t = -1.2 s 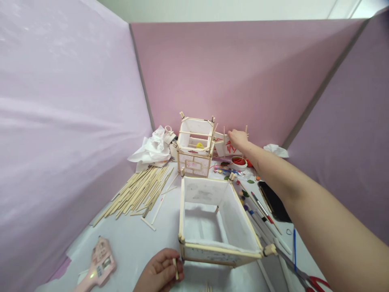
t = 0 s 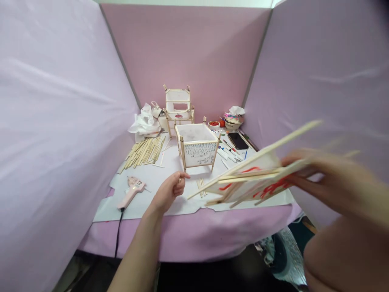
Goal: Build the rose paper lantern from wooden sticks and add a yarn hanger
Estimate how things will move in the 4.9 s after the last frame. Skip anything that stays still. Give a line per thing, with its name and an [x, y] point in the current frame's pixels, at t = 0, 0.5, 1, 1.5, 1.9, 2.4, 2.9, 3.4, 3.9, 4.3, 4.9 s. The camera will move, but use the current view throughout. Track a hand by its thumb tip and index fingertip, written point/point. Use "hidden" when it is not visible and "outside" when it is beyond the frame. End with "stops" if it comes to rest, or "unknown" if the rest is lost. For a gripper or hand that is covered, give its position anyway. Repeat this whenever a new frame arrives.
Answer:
stack of stick-framed paper panels with red characters: [255, 182] [230, 231] [221, 212] [224, 227] [217, 228] [182, 219] [170, 211] [179, 224] [186, 225] [188, 224] [230, 245]
left hand: [184, 178]/[189, 179] [206, 218]/[214, 221] [199, 211]/[213, 207] [205, 219]/[211, 212] [199, 218]/[206, 214] [177, 243]/[177, 220] [170, 228]/[169, 213] [172, 237]/[178, 225] [163, 227]/[177, 229] [164, 222]/[177, 232] [231, 277]/[231, 251]
right hand: [273, 182]/[270, 181] [246, 225]/[238, 207] [236, 207]/[234, 197] [236, 221]/[234, 210] [225, 222]/[222, 213] [199, 222]/[196, 209] [183, 229]/[179, 215] [196, 225]/[193, 210] [205, 212]/[203, 215] [178, 202]/[182, 205] [241, 260]/[231, 219]

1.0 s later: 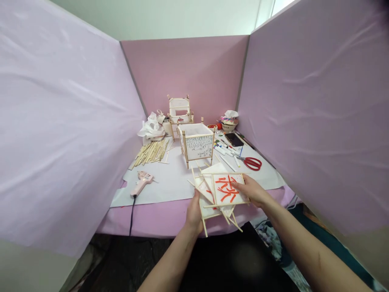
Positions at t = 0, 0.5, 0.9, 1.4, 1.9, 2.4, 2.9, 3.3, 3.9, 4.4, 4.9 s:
stack of stick-framed paper panels with red characters: [219, 193] [222, 205] [216, 205] [186, 191] [176, 192] [184, 203] [190, 205] [192, 202] [227, 213] [311, 251] [310, 265]
left hand: [200, 189]/[212, 188] [204, 194]/[210, 191] [199, 193]/[206, 193] [182, 204]/[181, 192] [176, 203]/[175, 194] [178, 207]/[183, 202] [170, 201]/[182, 206] [171, 196]/[182, 207] [225, 227]/[226, 213] [286, 250]/[284, 244] [283, 265]/[275, 246]
right hand: [230, 184]/[229, 179] [231, 194]/[230, 189] [220, 194]/[219, 191] [198, 187]/[196, 181] [187, 202]/[183, 193] [197, 199]/[194, 190] [205, 192]/[204, 196] [182, 183]/[185, 186] [230, 207]/[223, 186] [328, 250]/[309, 229] [343, 265]/[345, 272]

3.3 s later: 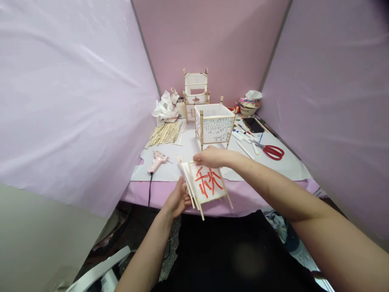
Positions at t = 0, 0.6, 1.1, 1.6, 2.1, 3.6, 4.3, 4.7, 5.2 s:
stack of stick-framed paper panels with red characters: [205, 183] [242, 197] [330, 243] [323, 254] [305, 217] hidden [278, 222] stops
short wooden stick piece: hidden hidden hidden hidden hidden hidden [195, 152] [200, 156] [206, 160]
left hand: [187, 175]/[197, 187] [243, 210]/[244, 197] [306, 239]/[303, 234] [295, 250]/[288, 232] [288, 243]/[282, 241] [197, 149]/[196, 148] [198, 155]/[197, 148] [209, 161]/[213, 155] [201, 152]/[197, 144]
right hand: [197, 164]/[201, 167] [253, 192]/[244, 171] [367, 248]/[343, 225] [373, 263]/[374, 270] [314, 229]/[315, 233] [266, 217]/[265, 219] [234, 147]/[232, 147] [234, 148]/[231, 147] [230, 146]/[229, 141]

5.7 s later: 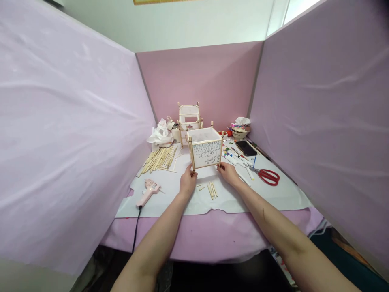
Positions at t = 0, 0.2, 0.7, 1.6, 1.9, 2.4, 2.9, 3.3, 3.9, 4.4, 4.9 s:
stick and paper lantern box with willow drawing: [205, 148] [204, 149] [203, 151] [203, 148] [202, 155] [191, 160] [193, 157] [192, 158] [193, 157] [194, 156] [196, 155]
small black rubber band: hidden hidden hidden hidden hidden hidden hidden [177, 150] [176, 143] [196, 137] [209, 155]
left hand: [196, 174]/[193, 164] [195, 174]/[191, 164] [196, 177]/[191, 167] [225, 158]/[217, 154] [225, 149]/[226, 146] [180, 165]/[179, 162] [180, 155]/[179, 146] [181, 152]/[183, 149] [181, 153]/[183, 153] [182, 153]/[183, 149] [184, 164]/[178, 156]
right hand: [219, 169]/[217, 169] [218, 168]/[216, 169] [218, 170]/[216, 170] [207, 131]/[207, 136] [194, 139]/[192, 141] [182, 147]/[178, 150] [187, 146]/[186, 148] [179, 151]/[183, 151] [178, 144]/[181, 140] [200, 144]/[202, 146] [226, 174]/[226, 177]

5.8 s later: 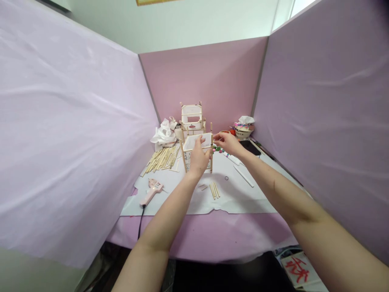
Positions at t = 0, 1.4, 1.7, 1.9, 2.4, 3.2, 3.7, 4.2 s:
stick and paper lantern box with willow drawing: [198, 152] [198, 153] [199, 153] [199, 153] [199, 151] [192, 156] [186, 156] [189, 155]
small black rubber band: [212, 138] [227, 113] [229, 165] [227, 173] stops
left hand: [209, 150]/[203, 136] [212, 146]/[204, 137] [206, 151]/[200, 141] [185, 164]/[179, 159] [188, 171]/[191, 165] [212, 157]/[210, 155] [201, 148]/[200, 145] [196, 151]/[194, 144]
right hand: [215, 142]/[213, 141] [229, 114]/[227, 115] [231, 165]/[229, 164] [228, 171]/[228, 174] [214, 163]/[213, 161] [182, 145]/[180, 144] [202, 139]/[201, 140] [208, 144]/[205, 145]

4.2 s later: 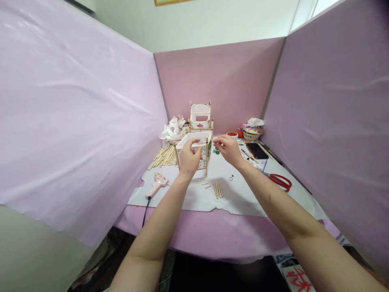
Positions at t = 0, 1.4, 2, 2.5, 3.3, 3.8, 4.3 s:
stick and paper lantern box with willow drawing: [196, 152] [192, 152] [194, 154] [194, 155] [188, 157] [189, 157] [193, 155]
small black rubber band: [213, 143] [205, 141] [220, 139] [225, 167] stops
small black rubber band: hidden hidden hidden hidden [172, 146] [175, 143] [221, 151]
left hand: [203, 149]/[201, 142] [204, 146]/[207, 146] [207, 146]/[207, 145] [195, 150]/[193, 142] [174, 148]/[178, 148] [175, 148]/[179, 152] [177, 149]/[179, 148]
right hand: [215, 144]/[212, 144] [207, 144]/[206, 147] [222, 140]/[222, 142] [225, 165]/[226, 167] [175, 148]/[177, 148] [176, 146]/[179, 143] [218, 147]/[221, 152]

